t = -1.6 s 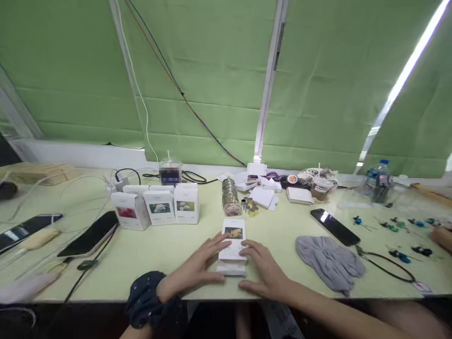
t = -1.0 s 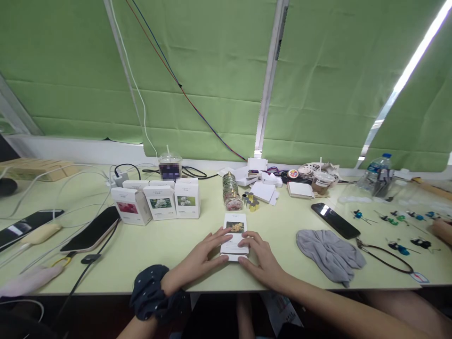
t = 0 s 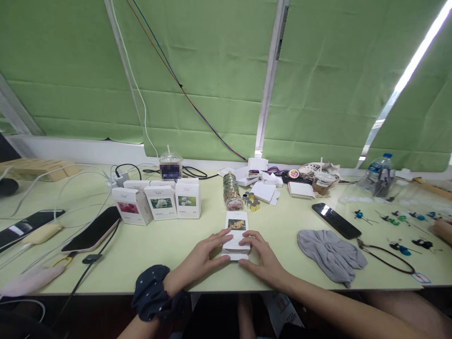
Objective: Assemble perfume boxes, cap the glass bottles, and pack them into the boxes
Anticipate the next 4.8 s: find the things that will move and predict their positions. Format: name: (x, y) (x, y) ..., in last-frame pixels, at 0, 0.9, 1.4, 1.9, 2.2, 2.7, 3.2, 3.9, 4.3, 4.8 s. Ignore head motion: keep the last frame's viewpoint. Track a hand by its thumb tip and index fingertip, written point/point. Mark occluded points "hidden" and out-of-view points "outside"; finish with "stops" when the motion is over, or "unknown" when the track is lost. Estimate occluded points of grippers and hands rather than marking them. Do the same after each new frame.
white perfume box with yellow flower picture: (237, 234) (236, 232) (237, 232) (236, 231) (235, 229) (233, 231) (236, 230) (222, 191) (209, 193) (209, 192)
white perfume box with yellow flower picture: (240, 175) (240, 175) (240, 175) (240, 175) (240, 175) (240, 175) (240, 175) (240, 175) (240, 175) (229, 173)
left hand: (230, 258)/(235, 236) (231, 254)/(234, 232) (231, 254)/(234, 230) (233, 255)/(233, 232) (232, 252)/(232, 232) (226, 242)/(227, 227) (226, 247)/(224, 218) (201, 229)/(194, 213) (202, 232)/(202, 220) unknown
right hand: (241, 261)/(240, 246) (244, 254)/(240, 254) (244, 254)/(241, 255) (246, 251)/(244, 245) (244, 249)/(244, 247) (244, 248)/(244, 249) (243, 253)/(251, 223) (227, 198)/(228, 187) (214, 198)/(214, 189) (219, 166)/(222, 162)

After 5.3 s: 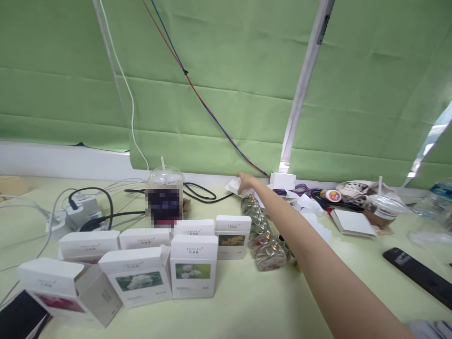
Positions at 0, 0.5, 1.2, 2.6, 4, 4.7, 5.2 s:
white perfume box with yellow flower picture: (258, 197) (280, 209) outside outside outside outside outside

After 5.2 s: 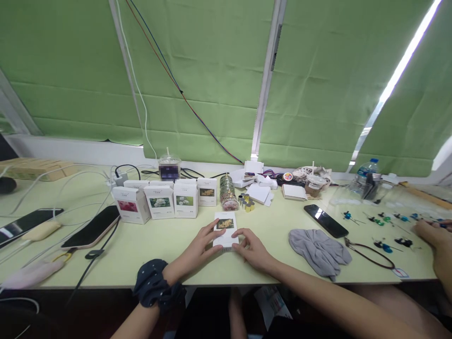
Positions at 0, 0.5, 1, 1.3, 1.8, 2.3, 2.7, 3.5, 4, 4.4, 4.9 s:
white perfume box with yellow flower picture: (225, 231) (225, 230) (221, 215) (209, 206) (206, 200) stops
plain white cardboard box insert: (259, 192) (259, 192) (259, 192) (259, 192) (259, 192) (259, 192) (259, 192) (257, 192) (266, 192) (274, 189) (241, 225)
left hand: (221, 246)/(226, 232) (221, 245)/(216, 218) (214, 240)/(218, 221) (211, 239)/(212, 220) (215, 241)/(215, 227) (216, 241)/(215, 227) (217, 240)/(215, 228) (224, 234)/(215, 232) (222, 237)/(214, 233) (221, 237)/(216, 231) (223, 240)/(214, 211)
right hand: (234, 246)/(233, 238) (234, 247)/(239, 231) (230, 233)/(232, 217) (218, 222)/(220, 207) (216, 212)/(213, 204) (223, 217)/(217, 214) (249, 228)/(243, 229) (263, 198)/(265, 200) (270, 200)/(272, 202) (274, 201)/(278, 205) (258, 230)/(260, 231)

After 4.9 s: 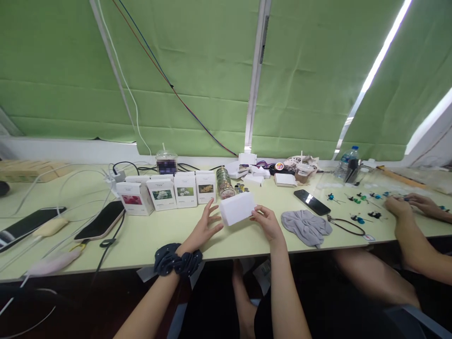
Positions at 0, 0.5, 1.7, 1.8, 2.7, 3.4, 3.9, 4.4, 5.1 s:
white perfume box with yellow flower picture: (206, 188) (206, 188) (206, 188) (206, 188) (206, 188) (206, 188) (205, 188) (204, 205) (222, 236)
plain white cardboard box insert: (237, 208) (233, 213) (233, 217) (234, 217) (232, 223) (229, 219) (235, 218) (248, 214) (237, 213)
left hand: (223, 223)/(212, 199) (223, 223)/(224, 212) (227, 238)/(225, 209) (226, 239)/(226, 210) (227, 244)/(230, 217) (213, 213)/(214, 198) (209, 189)/(210, 177) (206, 209)/(212, 210) (222, 240)/(235, 236)
right hand: (252, 213)/(254, 214) (247, 212)/(249, 211) (228, 224)/(234, 211) (228, 225)/(238, 208) (222, 232)/(236, 213) (230, 224)/(233, 215) (237, 222)/(239, 214) (250, 218)/(254, 213) (244, 219)/(246, 205)

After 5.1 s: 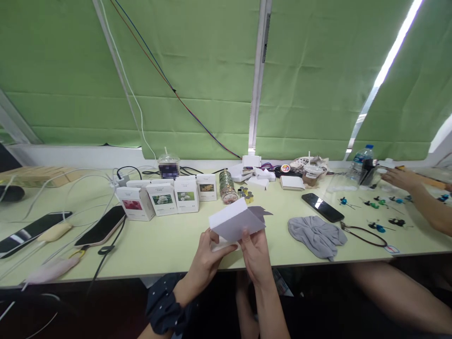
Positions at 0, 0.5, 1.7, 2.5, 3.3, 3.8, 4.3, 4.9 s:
white perfume box with yellow flower picture: (222, 245) (221, 237) (225, 240) (229, 241) (234, 221) (247, 211) (279, 187) (277, 178)
plain white cardboard box insert: (237, 221) (237, 227) (231, 229) (234, 230) hidden hidden hidden hidden
left hand: (222, 249)/(236, 245) (220, 243)/(228, 242) (224, 246)/(232, 244) (228, 248)/(238, 248) (228, 219)/(231, 212) (235, 211)/(224, 187) (211, 189)/(210, 177) (204, 184)/(200, 172)
right hand: (245, 227)/(248, 211) (240, 232)/(244, 218) (237, 235)/(237, 221) (242, 232)/(242, 230) (233, 234)/(244, 206) (251, 222)/(250, 209) (279, 197)/(282, 191) (280, 190)/(281, 184)

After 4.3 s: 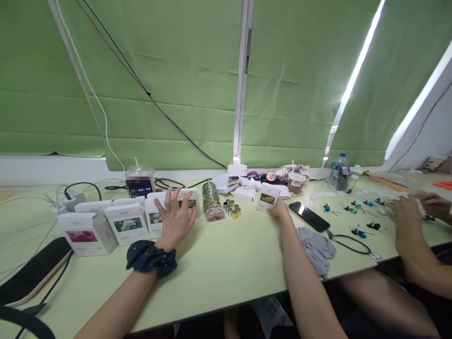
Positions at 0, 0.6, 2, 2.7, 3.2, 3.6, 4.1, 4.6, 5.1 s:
white perfume box with yellow flower picture: (189, 202) (189, 202) (189, 202) (188, 210) (202, 216) (207, 230) (219, 235) stops
white perfume box with yellow flower picture: (268, 199) (265, 188) stops
plain white cardboard box insert: (244, 193) (244, 193) (243, 194) (244, 196) (244, 198) (247, 201) (249, 204) (250, 204) (237, 177)
left hand: (193, 208)/(193, 193) (185, 202)/(180, 189) (183, 204)/(182, 192) (180, 202)/(182, 199) (191, 210)/(191, 204) (203, 222)/(207, 219) (212, 234)/(218, 235) (214, 237)/(221, 235) (215, 235)/(221, 230)
right hand: (269, 210)/(271, 202) (268, 201)/(269, 195) (248, 201)/(249, 198) (247, 203)/(248, 199) (246, 206)/(249, 200) (248, 211)/(253, 198) (249, 210)/(256, 200) (251, 211)/(255, 203) (243, 181)/(241, 179)

